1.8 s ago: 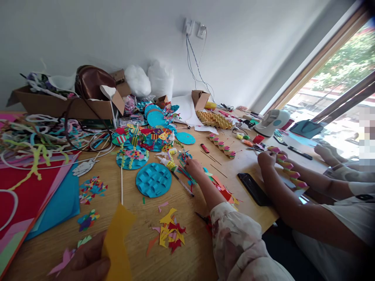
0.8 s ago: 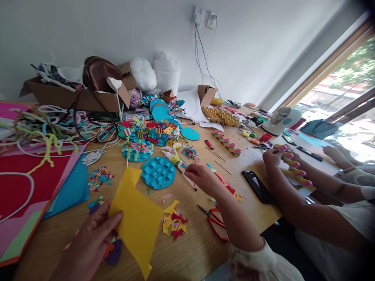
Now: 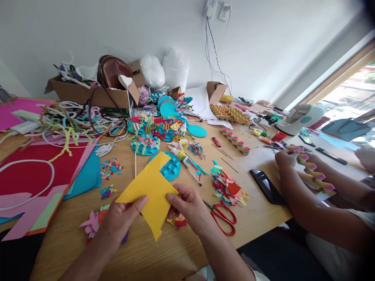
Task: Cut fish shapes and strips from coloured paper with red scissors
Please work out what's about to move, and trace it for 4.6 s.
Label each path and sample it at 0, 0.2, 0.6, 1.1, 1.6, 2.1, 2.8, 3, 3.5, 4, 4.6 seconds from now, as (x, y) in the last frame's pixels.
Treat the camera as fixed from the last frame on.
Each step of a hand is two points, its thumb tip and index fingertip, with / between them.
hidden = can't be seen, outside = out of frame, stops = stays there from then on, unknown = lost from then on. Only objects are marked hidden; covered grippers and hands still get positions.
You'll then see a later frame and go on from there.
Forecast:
yellow paper sheet: (150, 192) (129, 172) (118, 173) (126, 210) (154, 186) (160, 177) (167, 176) (162, 193) (158, 177) (152, 191) (142, 189)
red-handled scissors: (220, 215) (220, 215) (215, 212) (223, 220) (222, 208) (211, 197) (210, 172) (202, 172) (198, 179) (189, 188) (192, 212)
left hand: (149, 197)/(147, 195) (132, 183)/(130, 181) (129, 185)/(122, 185) (127, 194)/(128, 189) (142, 195)/(147, 182) (142, 184)/(149, 173) (130, 172)/(134, 157) (141, 182)/(153, 175) (157, 178)/(157, 170) unknown
right hand: (169, 193)/(168, 198) (183, 189)/(183, 192) (211, 214)/(208, 211) (228, 225)/(225, 224) (214, 208)/(214, 210) (202, 194)/(197, 192) (194, 177)/(197, 171) (192, 182)/(192, 174) (183, 178)/(187, 172) (172, 192)/(177, 184) (183, 213)/(191, 218)

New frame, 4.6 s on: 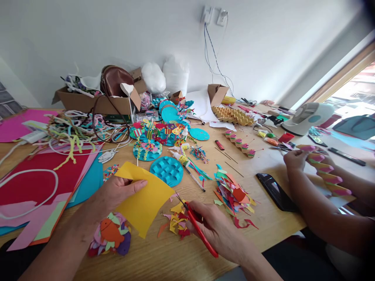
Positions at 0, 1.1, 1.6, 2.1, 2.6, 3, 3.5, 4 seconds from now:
yellow paper sheet: (142, 197) (144, 203) (144, 205) (144, 208) (145, 218) (146, 219) (145, 222) (147, 226)
red-handled scissors: (195, 222) (190, 221) (191, 222) (189, 220) (187, 221) (186, 222) stops
left hand: (149, 181)/(148, 182) (150, 187)/(149, 189) (152, 189)/(149, 190) (152, 190)/(151, 191) (154, 196)/(154, 197) (155, 196)/(155, 199) (155, 199)/(156, 200) (158, 202)/(159, 204)
right hand: (185, 223)/(194, 228) (181, 216)/(191, 225) (181, 216)/(193, 226) (182, 219)/(194, 229) (178, 223)/(190, 230) (177, 222)/(188, 229) (177, 223)/(190, 231) (175, 225)/(186, 230)

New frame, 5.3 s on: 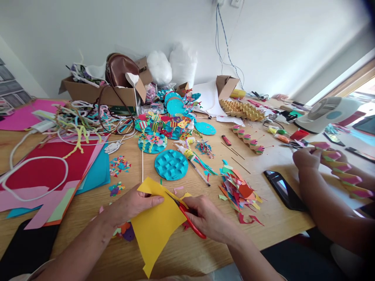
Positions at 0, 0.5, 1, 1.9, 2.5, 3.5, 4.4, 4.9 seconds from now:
yellow paper sheet: (155, 223) (156, 226) (156, 228) (157, 233) (157, 236) (157, 241) (155, 227) (156, 227)
left hand: (165, 199)/(165, 203) (165, 203)/(169, 200) (166, 205)/(169, 204) (168, 199)/(168, 203) (170, 203)/(171, 202) (172, 208)/(172, 205) (163, 195)/(165, 190) (165, 196)/(170, 193)
right hand: (179, 211)/(187, 220) (180, 213)/(187, 222) (179, 212)/(191, 220) (176, 211)/(186, 223) (176, 212)/(183, 224) (173, 213)/(180, 222) (181, 205)/(186, 212) (185, 212)/(188, 215)

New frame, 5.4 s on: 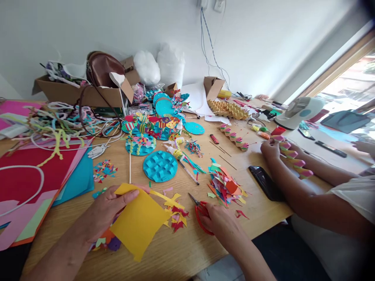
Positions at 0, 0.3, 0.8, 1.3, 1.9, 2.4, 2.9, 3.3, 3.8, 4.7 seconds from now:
yellow paper sheet: (139, 221) (144, 228) (146, 223) (144, 230) (136, 214) (136, 215) (144, 229) (142, 231) (141, 232) (140, 212)
red-handled scissors: (200, 213) (201, 214) (202, 214) (202, 214) (199, 214) (204, 210) (204, 179) (201, 162) (198, 167) (166, 200)
yellow paper strip: (165, 197) (171, 209) (195, 201) hidden hidden hidden hidden hidden hidden hidden
left hand: (142, 191)/(148, 188) (150, 200)/(157, 199) (153, 198)/(158, 199) (154, 208)/(147, 217) (140, 188)/(139, 198) (141, 190)/(140, 201) (149, 200)/(146, 215) (149, 203)/(146, 217) (147, 203)/(145, 216) (146, 194)/(145, 194)
right hand: (205, 214)/(206, 218) (197, 204)/(193, 207) (187, 191)/(186, 195) (190, 157)/(192, 155) (210, 214)/(206, 212) (213, 215)/(209, 215) (202, 180)/(202, 183) (202, 164)/(204, 161) (200, 165)/(203, 164) (160, 199)/(170, 196)

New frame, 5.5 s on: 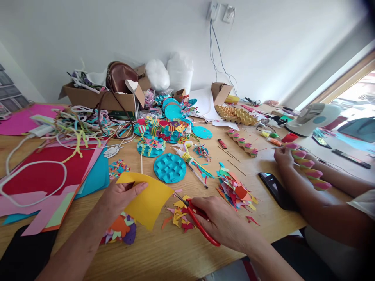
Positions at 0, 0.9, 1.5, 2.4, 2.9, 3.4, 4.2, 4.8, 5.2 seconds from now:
yellow paper sheet: (147, 200) (148, 204) (149, 206) (152, 214) (151, 217) (153, 222) (154, 230) (153, 227) (150, 229)
red-handled scissors: (196, 217) (192, 218) (192, 218) (190, 219) (189, 218) (187, 219) stops
left hand: (151, 184)/(148, 183) (152, 189)/(149, 189) (154, 190)/(151, 190) (157, 197)/(155, 196) (158, 198)/(156, 197) (162, 200)/(160, 202) (162, 202)/(161, 205) (160, 199)/(163, 201) (161, 199)/(163, 201)
right hand: (190, 210)/(196, 220) (184, 210)/(193, 221) (186, 212)/(193, 222) (187, 218)/(192, 227) (185, 217)/(192, 227) (183, 218)/(189, 227) (181, 218)/(185, 227) (180, 218)/(185, 227) (178, 218)/(186, 227)

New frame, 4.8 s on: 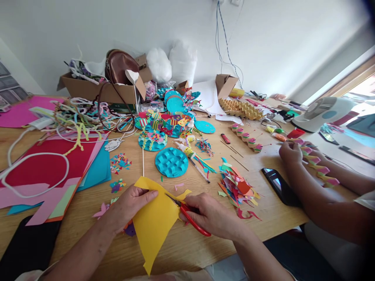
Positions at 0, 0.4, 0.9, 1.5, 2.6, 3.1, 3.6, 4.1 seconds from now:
yellow paper sheet: (155, 220) (152, 222) (154, 225) (155, 223) (156, 226) (157, 228) stops
left hand: (161, 193)/(164, 195) (163, 193)/(165, 195) (165, 197)/(167, 200) (162, 195)/(163, 200) (164, 195)/(163, 203) (165, 198)/(166, 204) (163, 195)/(163, 201) (164, 195)/(165, 200)

